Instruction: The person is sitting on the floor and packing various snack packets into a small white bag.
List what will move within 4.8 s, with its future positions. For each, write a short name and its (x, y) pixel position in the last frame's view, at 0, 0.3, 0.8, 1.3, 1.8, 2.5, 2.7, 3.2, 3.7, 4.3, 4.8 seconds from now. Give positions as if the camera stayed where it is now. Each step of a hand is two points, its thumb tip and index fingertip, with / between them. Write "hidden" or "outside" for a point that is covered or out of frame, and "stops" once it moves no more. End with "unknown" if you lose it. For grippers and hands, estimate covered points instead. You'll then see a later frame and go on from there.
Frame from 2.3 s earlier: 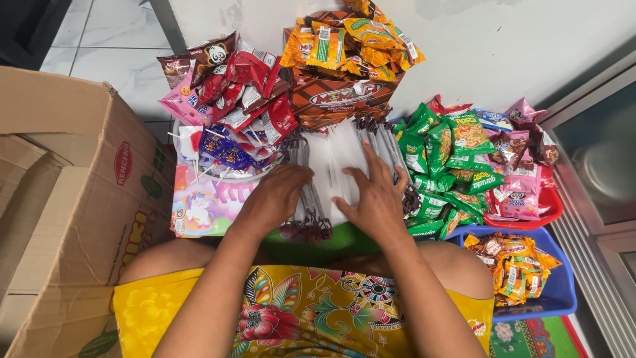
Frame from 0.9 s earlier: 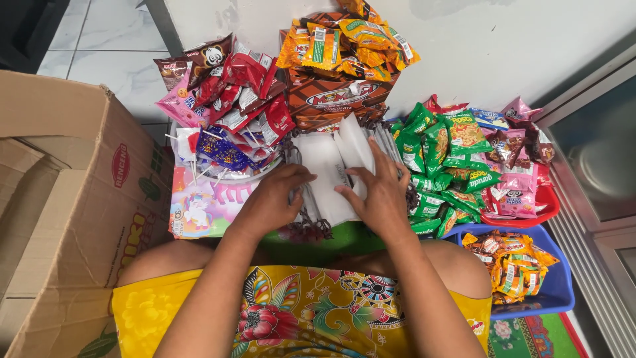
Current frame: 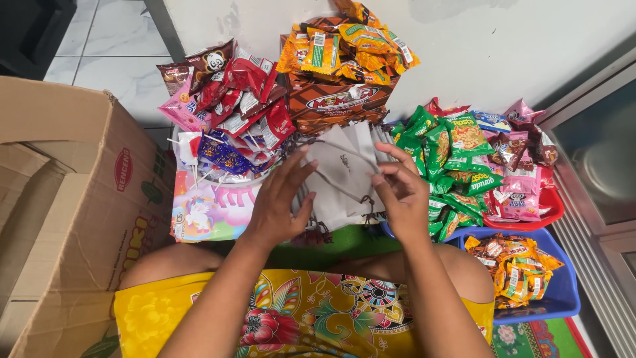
white drawstring bag with bear print: (343, 171) (368, 143) (335, 160) (335, 170) (329, 171) (326, 167) (324, 167) (325, 168) (324, 166) (323, 165) (315, 168)
green peanut snack packet: (411, 150) (411, 150) (411, 150) (411, 150) (411, 150) (419, 146) (432, 141) (412, 151) (394, 169) (389, 175) (378, 176)
left hand: (311, 192)/(318, 162) (339, 212)/(306, 155) (278, 192)/(300, 190) (327, 199)/(328, 183) (337, 193)/(363, 179) (340, 194)/(358, 175) (340, 194)/(357, 175) (340, 193)/(357, 178) (341, 190)/(351, 175) (353, 194)/(342, 177) (348, 186)/(343, 193)
right hand: (374, 176)/(370, 176) (405, 165)/(394, 152) (385, 178)/(400, 156) (387, 180)/(385, 168) (378, 176)/(374, 169) (413, 151)/(420, 144) (443, 143)/(452, 136) (455, 159)/(452, 161) (417, 175)/(427, 167) (401, 179)/(401, 159) (392, 182)/(387, 164)

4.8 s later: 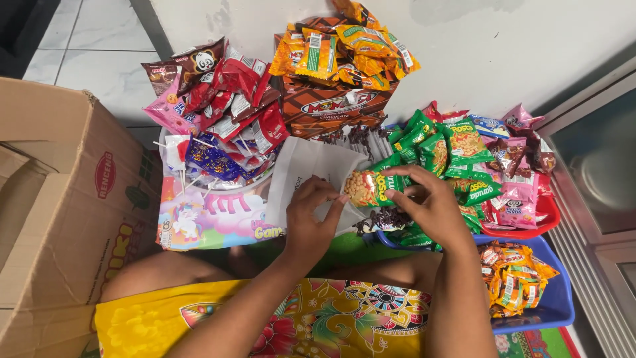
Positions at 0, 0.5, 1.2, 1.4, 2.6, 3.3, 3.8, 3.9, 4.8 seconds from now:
white drawstring bag with bear print: (310, 177) (319, 192) (344, 180) (345, 178) (342, 179) (339, 163) (342, 178) (342, 178) (333, 171)
green peanut snack packet: (376, 186) (357, 189) (351, 180) (348, 175) (336, 174) (336, 164) (337, 174) (336, 174) (325, 164)
red Hello Panda snack packet: (269, 127) (269, 127) (269, 127) (269, 127) (272, 134) (366, 188) (421, 162) (413, 167) (377, 165)
left hand: (344, 196)/(340, 204) (360, 209)/(353, 210) (357, 213)/(355, 174) (341, 204)/(349, 171) (286, 167)/(279, 144) (338, 210)/(352, 197) (333, 217)/(341, 184) (327, 215)/(339, 184) (321, 199)/(327, 194)
right hand: (390, 193)/(385, 174) (374, 190)/(366, 180) (385, 178)/(381, 168) (382, 178)/(386, 163) (388, 169)/(402, 153) (357, 195)/(374, 168) (431, 164)/(451, 153) (423, 166)/(444, 155) (375, 193)/(389, 163)

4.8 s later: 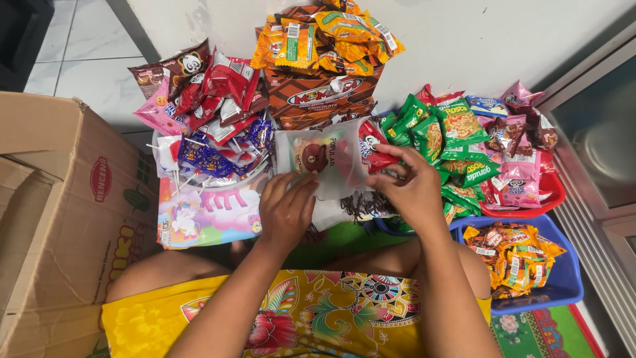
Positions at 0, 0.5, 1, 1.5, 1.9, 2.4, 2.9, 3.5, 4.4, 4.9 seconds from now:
red Hello Panda snack packet: (367, 151) (343, 162) (333, 170) (320, 174) (317, 170) (316, 174) (317, 174) (319, 174) stops
orange snack packet: (385, 39) (385, 39) (385, 39) (385, 39) (385, 39) (384, 40) (407, 65) (394, 145) (356, 169) (359, 169)
left hand: (313, 188)/(319, 183) (319, 193)/(320, 185) (326, 195)/(329, 169) (325, 192)/(331, 170) (325, 193)/(329, 170) (326, 202)/(324, 170) (332, 201)/(327, 173) (342, 208)/(328, 173) (334, 196)/(327, 152) (333, 195)/(326, 152)
right hand: (366, 178)/(378, 147) (370, 172)/(374, 169) (364, 185)/(354, 173) (364, 187)/(358, 153) (387, 160)/(395, 135) (393, 67)/(393, 42) (434, 72)/(436, 73) (404, 172)/(407, 142) (367, 177)/(373, 168) (389, 161)/(386, 153)

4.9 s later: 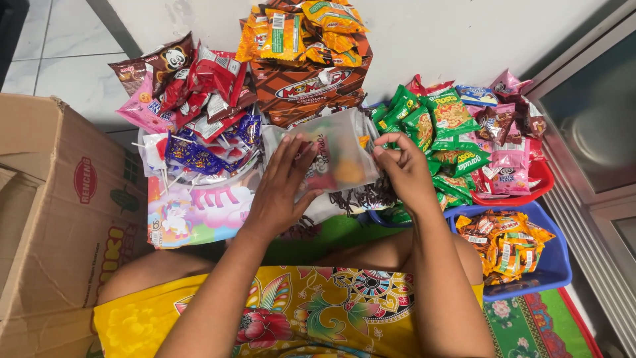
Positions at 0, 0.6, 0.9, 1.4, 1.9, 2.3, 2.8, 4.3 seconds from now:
orange snack packet: (351, 162) (351, 162) (351, 162) (350, 162) (348, 156) (338, 147) (343, 141) (350, 144)
blue wrapped lollipop: hidden hidden hidden hidden hidden (228, 149) (243, 152) (357, 161)
left hand: (325, 188)/(317, 145) (325, 189)/(317, 147) (324, 191)/(318, 148) (326, 192)/(318, 148) (290, 167)/(279, 136) (229, 154)/(227, 145) (240, 153)/(246, 152) (325, 194)/(308, 147)
right hand: (380, 153)/(378, 145) (380, 158)/(384, 137) (368, 169)/(374, 131) (380, 157)/(375, 138) (365, 155)/(379, 132) (335, 158)/(338, 153) (332, 167)/(334, 162) (379, 158)/(383, 135)

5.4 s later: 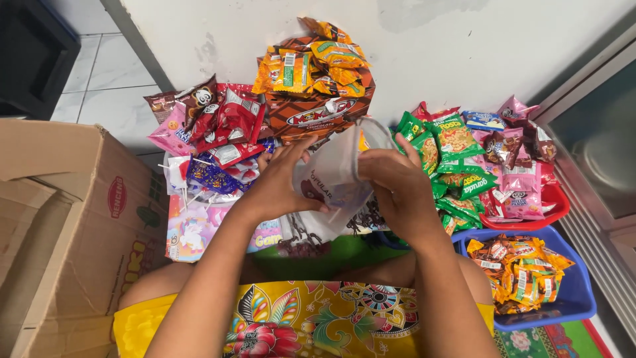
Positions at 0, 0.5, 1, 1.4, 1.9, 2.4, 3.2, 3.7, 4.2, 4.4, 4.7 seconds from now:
white drawstring bag with bear print: (338, 174) (318, 159) (316, 165) (313, 163) (315, 166) (315, 163) (300, 153) (61, 218) outside (23, 251) (53, 281)
orange snack packet: (363, 145) (321, 151) (327, 160) (321, 163) (320, 160) (324, 151) (306, 133) (45, 172) outside hidden hidden
blue wrapped lollipop: hidden hidden hidden hidden hidden hidden hidden (108, 219) (9, 253) (35, 250) hidden
left hand: (327, 215)/(315, 138) (327, 199)/(280, 154) (273, 140)/(279, 131) (243, 133)/(252, 125) (223, 141)/(232, 139) (310, 199)/(286, 141) (297, 205)/(268, 141) (64, 261)/outside outside (11, 262)/outside (38, 241)/outside
right hand: (368, 169)/(360, 175) (360, 161)/(355, 160) (369, 156)/(373, 150) (391, 150)/(393, 143) (428, 152)/(435, 142) (358, 183)/(362, 150) (308, 181)/(328, 137) (116, 261)/(127, 197) (14, 274)/outside (54, 250)/(25, 227) (92, 240)/(75, 227)

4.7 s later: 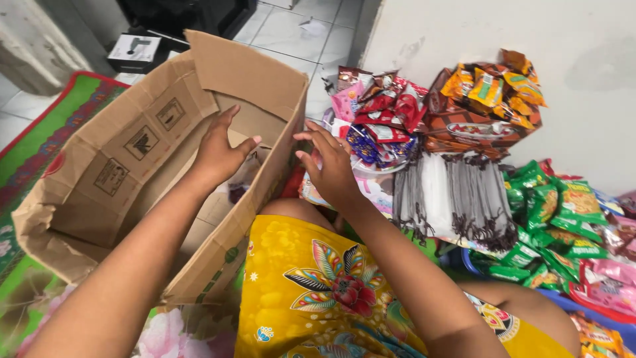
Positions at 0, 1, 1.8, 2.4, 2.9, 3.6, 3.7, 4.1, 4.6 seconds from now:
left hand: (257, 139)/(236, 106) (425, 193)/(431, 193) (427, 201)/(439, 197) (433, 206)/(439, 197) stops
right hand: (298, 153)/(296, 138) (440, 219)/(453, 188) (458, 208)/(454, 197) (448, 211)/(445, 198) (458, 209)/(456, 197) (462, 209)/(457, 197) (460, 210)/(457, 197) (463, 210)/(461, 196) (469, 207)/(464, 195)

